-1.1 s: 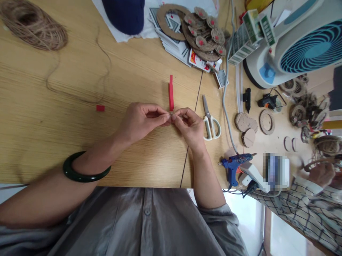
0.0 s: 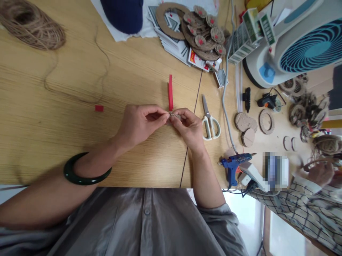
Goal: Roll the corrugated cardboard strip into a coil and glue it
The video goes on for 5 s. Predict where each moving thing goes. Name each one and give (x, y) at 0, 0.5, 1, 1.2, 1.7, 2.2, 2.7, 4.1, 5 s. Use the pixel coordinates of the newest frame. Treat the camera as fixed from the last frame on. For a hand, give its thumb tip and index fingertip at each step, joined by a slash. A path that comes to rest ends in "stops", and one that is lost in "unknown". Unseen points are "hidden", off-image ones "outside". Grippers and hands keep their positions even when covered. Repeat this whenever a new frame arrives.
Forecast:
left hand: (170, 116)/(170, 120) (168, 117)/(172, 121) (167, 118)/(171, 121) (168, 119)/(170, 122) (171, 118)/(171, 121) (177, 114)/(173, 115) (175, 118)/(175, 119) (171, 110)/(172, 115) (171, 110)/(173, 118)
right hand: (166, 115)/(171, 117) (167, 117)/(172, 120) (168, 117)/(174, 121) (169, 118)/(173, 120) (170, 115)/(175, 115) (171, 110)/(177, 111) (173, 112)/(176, 112) stops

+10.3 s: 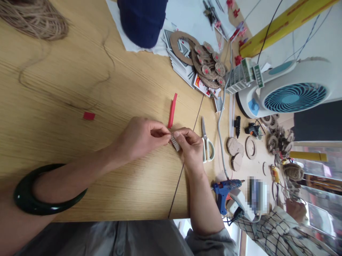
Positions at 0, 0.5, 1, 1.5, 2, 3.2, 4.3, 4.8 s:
small corrugated cardboard strip: (175, 142) (173, 133) (174, 133) (173, 133) (174, 134) (174, 139) stops

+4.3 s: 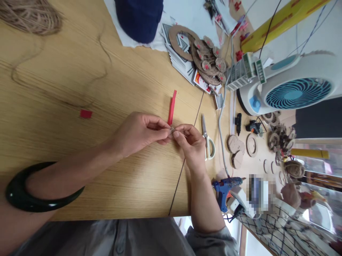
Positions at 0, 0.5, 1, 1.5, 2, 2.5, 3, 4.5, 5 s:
small corrugated cardboard strip: (173, 132) (172, 135) (173, 135) (178, 134) (179, 135) (179, 136) (180, 136) (173, 136) (172, 133)

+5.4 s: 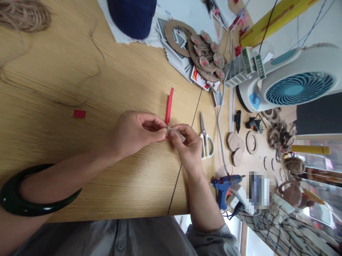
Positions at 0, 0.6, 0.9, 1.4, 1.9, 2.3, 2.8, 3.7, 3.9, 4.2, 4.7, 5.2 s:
left hand: (168, 131)/(167, 130) (168, 132)/(169, 131) (168, 131)/(169, 131) (175, 136)/(175, 135) (172, 137)/(169, 136) (169, 137)/(166, 138) (171, 135)/(170, 132) (173, 132)/(171, 134) (170, 132)/(168, 133) (169, 132)/(168, 132) (170, 130)/(169, 130) (171, 130)/(171, 128)

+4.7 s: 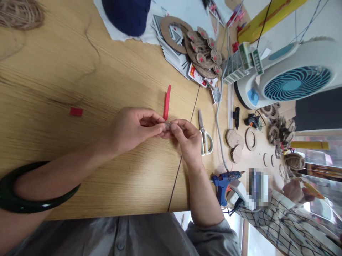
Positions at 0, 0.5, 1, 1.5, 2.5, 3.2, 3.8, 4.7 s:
small corrugated cardboard strip: (169, 126) (174, 128) stops
left hand: (168, 127)/(167, 127) (169, 127)/(169, 125) (168, 128)/(167, 129) (169, 130)/(169, 130) (170, 137)/(170, 135) (169, 128)/(168, 129) (168, 130)/(167, 129) (164, 128)/(166, 128)

